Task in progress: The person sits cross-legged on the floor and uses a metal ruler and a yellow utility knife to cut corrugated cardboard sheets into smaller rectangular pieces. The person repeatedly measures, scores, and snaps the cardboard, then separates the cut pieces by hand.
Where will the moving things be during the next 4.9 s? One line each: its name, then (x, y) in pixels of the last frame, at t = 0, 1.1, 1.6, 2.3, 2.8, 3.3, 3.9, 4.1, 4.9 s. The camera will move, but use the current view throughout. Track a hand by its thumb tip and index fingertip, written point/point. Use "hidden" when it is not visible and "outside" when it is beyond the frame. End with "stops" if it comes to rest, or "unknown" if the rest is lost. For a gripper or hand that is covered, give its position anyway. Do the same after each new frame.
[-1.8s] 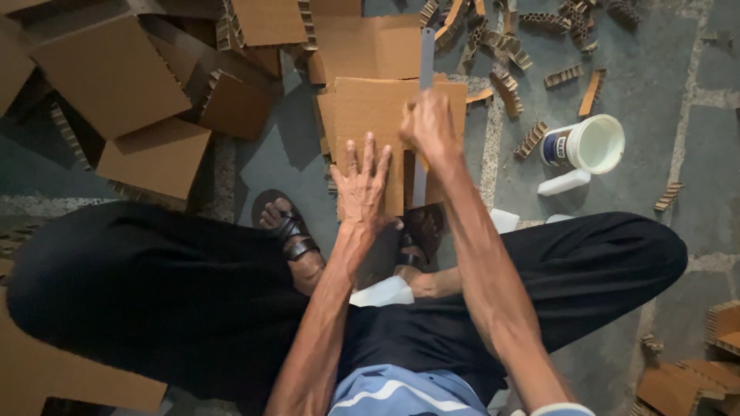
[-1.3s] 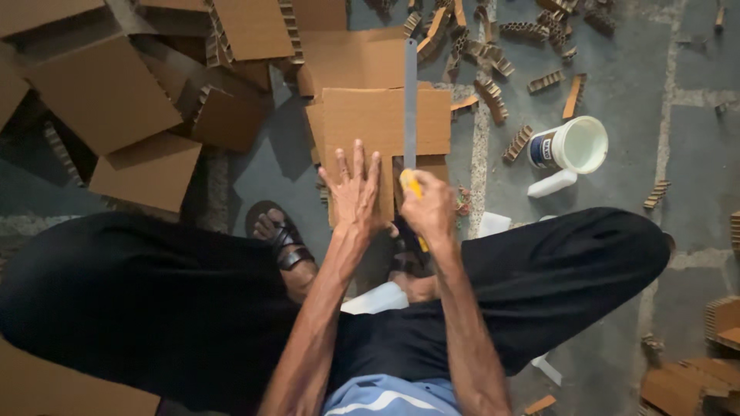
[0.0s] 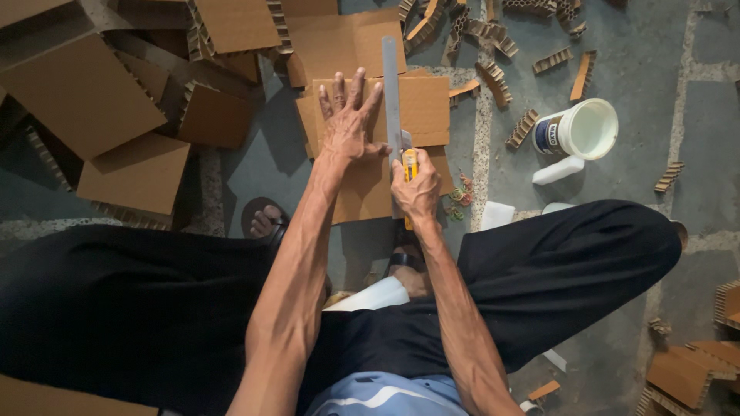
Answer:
metal ruler: (393, 125) (391, 130) (393, 132) (390, 127) (396, 119) (431, 101) stops
yellow utility knife: (409, 179) (412, 132) (411, 118) (414, 178) (422, 192) (442, 172) (415, 118) (412, 111) (423, 163)
left hand: (385, 159)/(378, 85) (386, 141)/(388, 94) (383, 136)/(392, 96) (383, 158)/(385, 93) (387, 153)/(386, 93) (376, 208)/(379, 140) (387, 196)/(386, 133) (399, 222)/(386, 143) (402, 220)/(388, 143)
right hand: (397, 162)/(407, 157) (409, 121)/(413, 104) (404, 93)/(399, 84) (409, 171)/(413, 156) (406, 180)/(418, 165) (431, 154)/(448, 138) (408, 94)/(408, 96) (403, 86)/(403, 89) (414, 144)/(410, 133)

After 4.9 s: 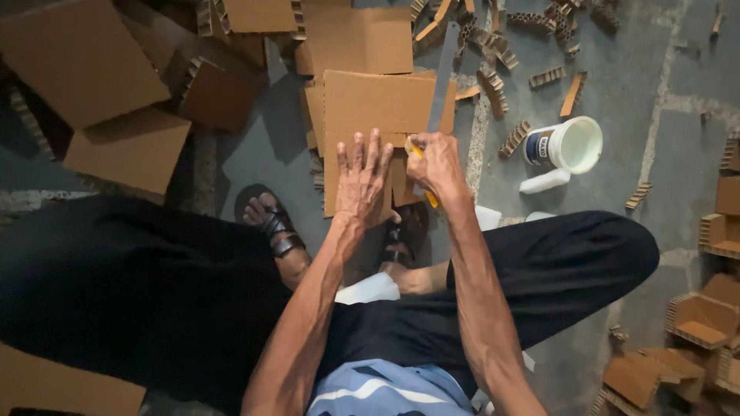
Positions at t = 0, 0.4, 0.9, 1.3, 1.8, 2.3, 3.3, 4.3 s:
notched honeycomb cardboard sheet: (373, 116) (372, 117) (371, 117) (370, 117) (374, 115) (380, 121) (393, 112) (407, 184)
yellow utility knife: (421, 168) (428, 177) (403, 122) (400, 113) (405, 161) (442, 190) hidden hidden
left hand: (395, 222)/(388, 145) (394, 225)/(386, 145) (394, 224)/(386, 146) (395, 223)/(388, 145) (394, 222)/(387, 146) (397, 215)/(361, 142) (360, 170)/(340, 161) (389, 183)/(392, 170)
right hand: (414, 149)/(410, 137) (414, 152)/(418, 144) (403, 108)/(402, 93) (401, 96)/(398, 100) (398, 138)/(401, 131) (431, 175)/(445, 161) (425, 187)/(429, 160) (482, 162)/(438, 161)

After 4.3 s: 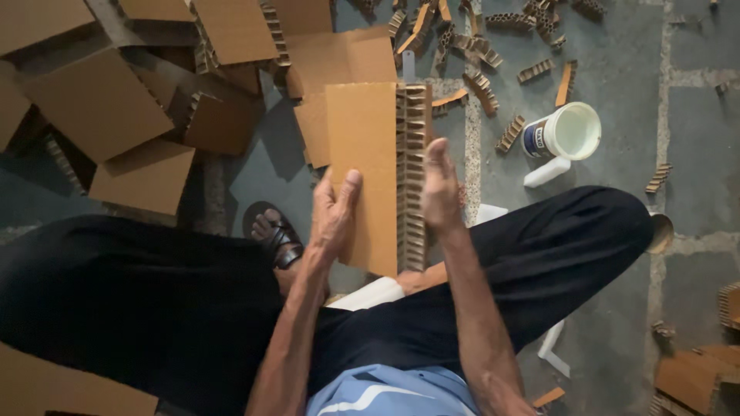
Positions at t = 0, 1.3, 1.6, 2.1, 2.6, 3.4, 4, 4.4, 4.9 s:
notched honeycomb cardboard sheet: (376, 173) (388, 223) (386, 220) (395, 217) (380, 222) (379, 210) (381, 207) (363, 209) (345, 226)
honeycomb cardboard strip: hidden hidden hidden hidden (388, 189) (412, 148) (403, 40) hidden hidden
left hand: (357, 174)/(363, 164) (414, 260)/(387, 248) (406, 257)/(392, 241) (406, 260)/(392, 240) (387, 244)/(385, 216) (390, 241)/(385, 211) (370, 234)/(369, 209) (360, 232)/(307, 173) (384, 271)/(382, 255)
right hand: (438, 142)/(405, 150) (385, 221)/(402, 200) (402, 183)/(409, 199) (428, 142)/(413, 180) (413, 215)/(406, 177) (404, 175)/(405, 174) (423, 187)/(431, 146) (410, 206)/(423, 187) (412, 208)/(406, 184)

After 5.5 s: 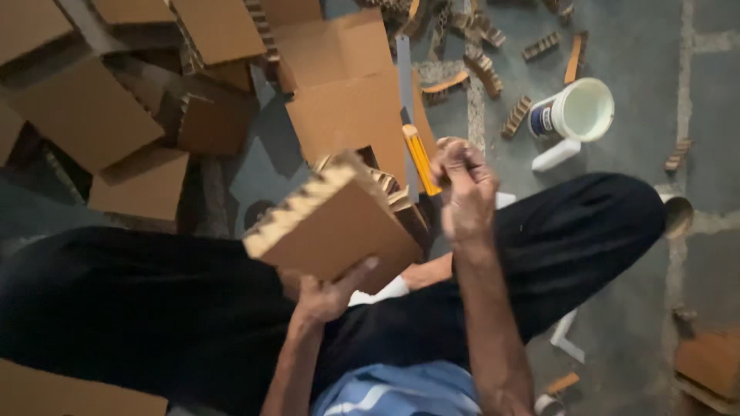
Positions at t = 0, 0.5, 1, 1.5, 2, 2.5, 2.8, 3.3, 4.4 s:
notched honeycomb cardboard sheet: (338, 222) (326, 227) (331, 220) (322, 223) (308, 220) (335, 225) (331, 220) (385, 208) (393, 217)
curved honeycomb cardboard strip: hidden (398, 207) (401, 205) (427, 208) (522, 93) (483, 76) stops
left hand: (371, 266)/(367, 255) (358, 268)/(363, 252) (375, 268)/(374, 253) (372, 266)/(372, 255) (336, 264)/(340, 235) (346, 262)/(369, 235) (348, 252)/(356, 221) (369, 244)/(367, 225) (392, 270)/(382, 227)
right hand: (445, 150)/(433, 154) (396, 224)/(399, 198) (401, 200)/(395, 201) (454, 158)/(447, 166) (478, 129)/(507, 113) (515, 276)/(445, 219) (582, 285)/(509, 250) (422, 184)/(440, 118) (568, 113)/(530, 134)

